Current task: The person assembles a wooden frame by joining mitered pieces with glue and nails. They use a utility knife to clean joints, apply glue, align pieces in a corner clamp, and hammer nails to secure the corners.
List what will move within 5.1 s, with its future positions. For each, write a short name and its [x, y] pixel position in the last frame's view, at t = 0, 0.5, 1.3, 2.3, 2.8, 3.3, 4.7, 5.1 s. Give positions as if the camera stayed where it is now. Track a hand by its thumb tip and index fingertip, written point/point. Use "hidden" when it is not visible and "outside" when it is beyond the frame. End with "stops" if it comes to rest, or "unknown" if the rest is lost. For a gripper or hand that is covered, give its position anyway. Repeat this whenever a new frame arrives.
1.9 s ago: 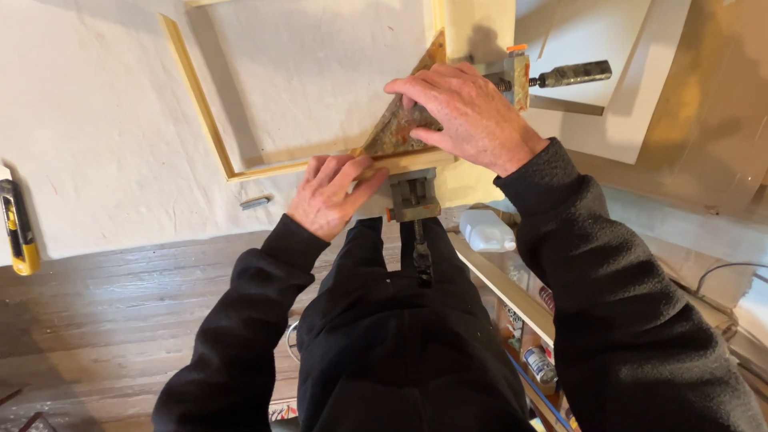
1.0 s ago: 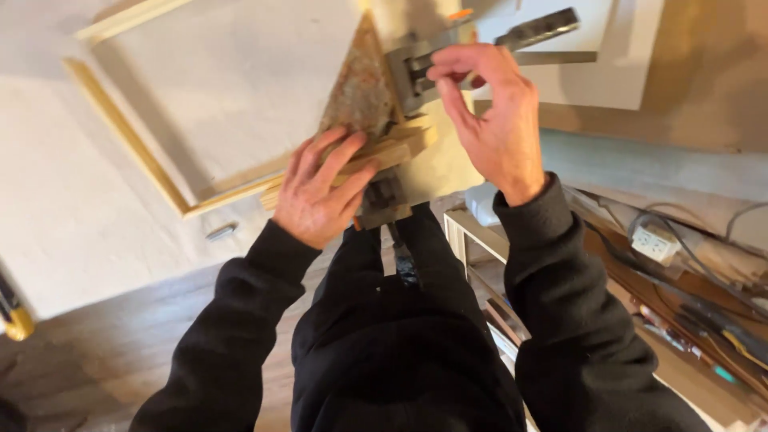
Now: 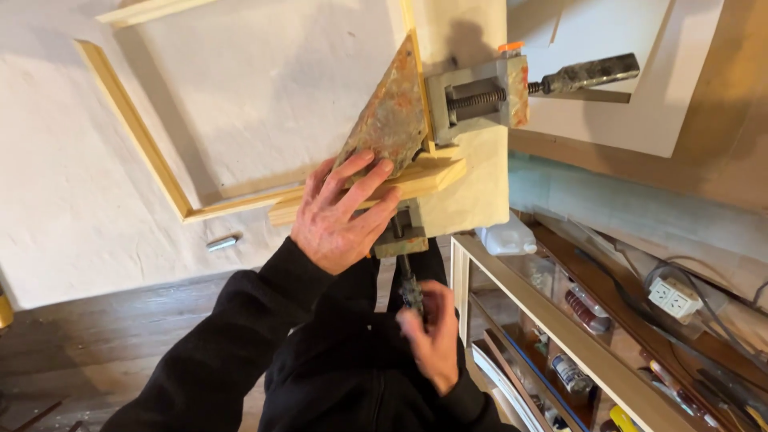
dark clamp screw handle: [413, 300] [412, 304] [412, 303] [409, 282] stops
dark clamp screw handle: [593, 73] [593, 73] [593, 73] [593, 73] hidden hidden [579, 51] [579, 55]
short mitered wooden block: [372, 192] [373, 193] [371, 193] [372, 184] [371, 180] [368, 176] [362, 171] [363, 172]
light wooden picture frame: [270, 96] [270, 96] [270, 96] [270, 96] [281, 74] [279, 77] [270, 80] [270, 80]
left hand: [387, 209]/[392, 194] [391, 210]/[395, 193] [392, 207]/[397, 189] [427, 201]/[437, 150] [426, 194]/[435, 142] [422, 186]/[435, 148] [418, 180]/[428, 143] [419, 177]/[426, 144]
right hand: [408, 306]/[409, 292] [425, 293]/[393, 307] [427, 292]/[397, 294] outside outside outside [571, 84]/[574, 47] [573, 86]/[567, 50]

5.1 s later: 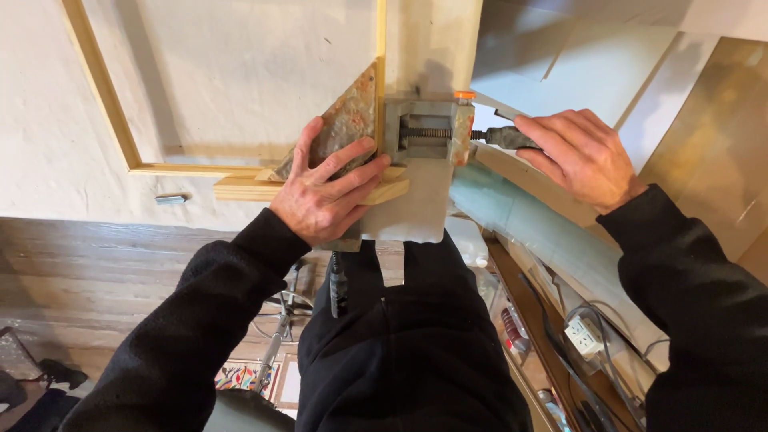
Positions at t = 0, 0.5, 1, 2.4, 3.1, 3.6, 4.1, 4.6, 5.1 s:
dark clamp screw handle: [338, 293] [338, 293] [338, 293] [338, 293] [339, 299] [340, 298] [334, 311] stops
dark clamp screw handle: [518, 139] [507, 144] [517, 142] [490, 136] [497, 174] stops
short mitered wooden block: [312, 188] [307, 190] [307, 185] [300, 180] [354, 207] [353, 200] [358, 198] [302, 205] [287, 198]
left hand: [365, 203]/[376, 175] [357, 210]/[375, 176] [358, 207]/[373, 180] [350, 208]/[366, 177] [348, 224]/[363, 189] [347, 214]/[363, 182] [347, 205]/[364, 177] [232, 180]/[248, 149] [229, 181]/[248, 170]
right hand: [520, 154]/[519, 123] [510, 160]/[518, 132] [528, 121]/[517, 141] [479, 146]/[498, 144] [352, 291]/[325, 296] [338, 289]/[346, 279] [309, 269]/[377, 254] [302, 224]/[377, 206] [307, 222]/[360, 203]

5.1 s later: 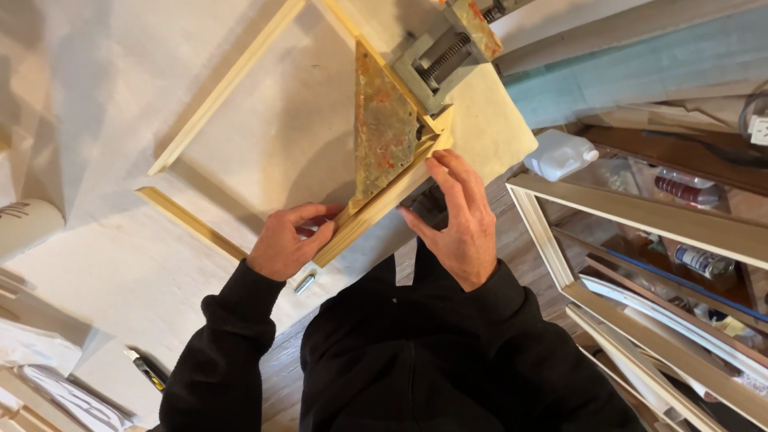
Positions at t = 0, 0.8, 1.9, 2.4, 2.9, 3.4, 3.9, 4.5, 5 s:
short mitered wooden block: [379, 204] [371, 212] [370, 206] [378, 201] [372, 202] [369, 205] [354, 212] [361, 209] [363, 209]
light wooden picture frame: [286, 138] [284, 134] [288, 134] [298, 123] [291, 128] [285, 135] [269, 146] [279, 141] [281, 140]
left hand: [332, 224]/[340, 209] [336, 220]/[343, 204] [330, 222]/[335, 205] [331, 218]/[335, 201] [326, 218]/[331, 204] [324, 222]/[330, 206] [315, 229]/[321, 214] [320, 229]/[324, 211] [322, 228]/[326, 212]
right hand: [406, 209]/[433, 157] [404, 214]/[423, 168] [447, 174]/[465, 140] [446, 141]/[457, 137] [438, 138]/[449, 139] [447, 136]/[444, 136] [478, 245]/[494, 218] [484, 277]/[478, 261] [487, 265]/[468, 268]

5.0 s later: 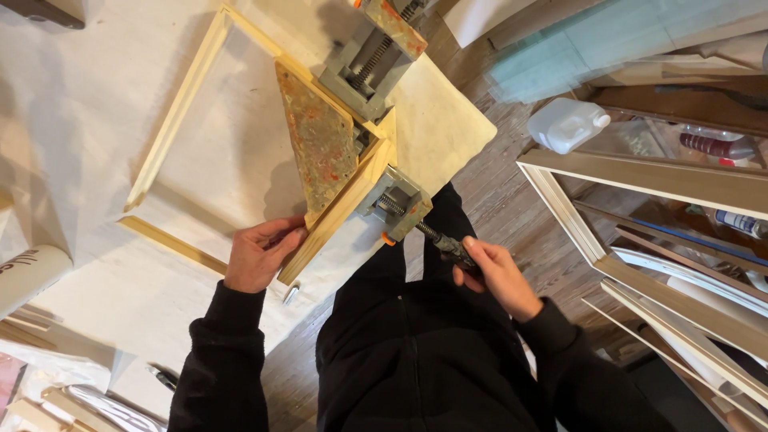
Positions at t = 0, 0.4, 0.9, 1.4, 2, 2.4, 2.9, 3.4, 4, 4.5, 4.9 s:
dark clamp screw handle: [461, 256] [458, 254] [454, 251] [448, 248] [434, 244] [431, 241] hidden hidden [458, 239] [458, 239] [476, 269]
short mitered wooden block: [338, 210] [336, 209] [332, 210] [333, 211] [331, 209] [327, 208] [332, 201] [330, 205] [332, 203] [356, 208] [356, 208]
light wooden picture frame: [250, 158] [246, 158] [247, 160] [246, 160] [245, 159] [243, 163] [248, 154] [247, 159] [243, 157] [284, 163] [284, 163]
left hand: [300, 235]/[303, 219] [296, 236]/[299, 219] [293, 235]/[297, 219] [293, 234]/[298, 220] [293, 231]/[297, 218] [292, 233]/[296, 220] [291, 227]/[294, 212] [295, 226]/[299, 213] [297, 226]/[301, 213] [311, 268]/[303, 259] [484, 255]/[489, 245]
right hand: [468, 244]/[452, 250] [466, 250]/[455, 242] [450, 257]/[452, 240] [446, 254]/[455, 251] [417, 240]/[434, 244] [413, 248]/[431, 254] [379, 177]/[395, 110] [379, 179]/[394, 115] [472, 172]/[476, 128] [514, 150]/[502, 148] [484, 41]/outside

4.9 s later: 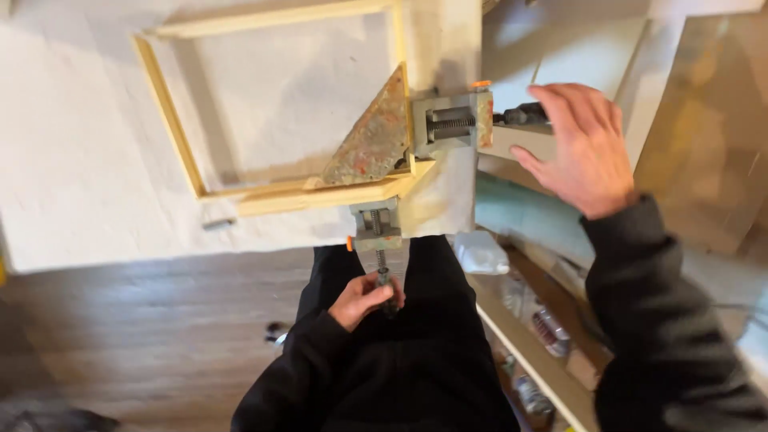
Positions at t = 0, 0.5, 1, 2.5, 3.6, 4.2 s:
dark clamp screw handle: [386, 294] [394, 272] [381, 276] hidden hidden hidden
dark clamp screw handle: [532, 114] [528, 97] [500, 84] [436, 96] stops
left hand: [385, 290]/[392, 284] [410, 255]/[408, 273] [412, 253]/[402, 261] [278, 375]/[287, 361] [275, 384]/[280, 370] [286, 379]/[288, 371]
right hand: [517, 136]/[540, 84] [507, 107]/[525, 101] [492, 103]/[492, 91] [277, 370]/[260, 373] [276, 387]/[245, 391] [287, 372]/[268, 376]

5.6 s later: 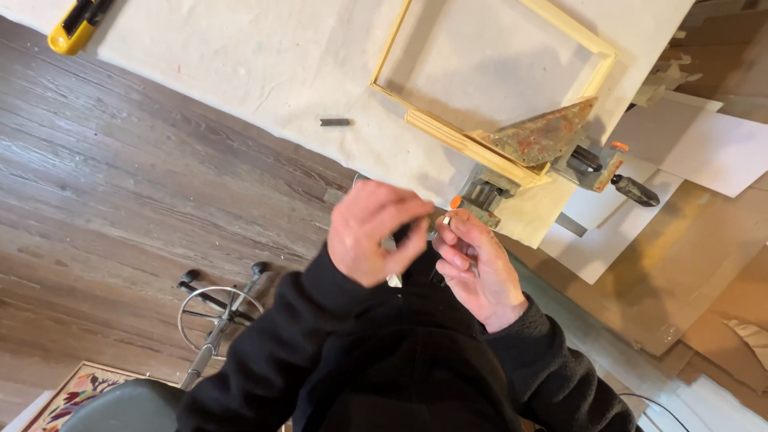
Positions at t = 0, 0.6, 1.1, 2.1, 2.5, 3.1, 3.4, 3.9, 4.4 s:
wooden-handled hammer: hidden hidden hidden hidden hidden [685, 232] [609, 252] [596, 250] [590, 248]
small nail: [442, 218] [489, 251] [569, 205] hidden hidden hidden [568, 187] stops
left hand: [416, 213]/[423, 195] [481, 260]/[492, 243] [558, 213]/[563, 205] [563, 204]/[566, 193] [565, 197]/[568, 188] [560, 198]/[563, 192] [560, 196]/[561, 191] stops
right hand: [461, 222]/[461, 231] [488, 257]/[484, 257] [587, 204]/[593, 193] unknown

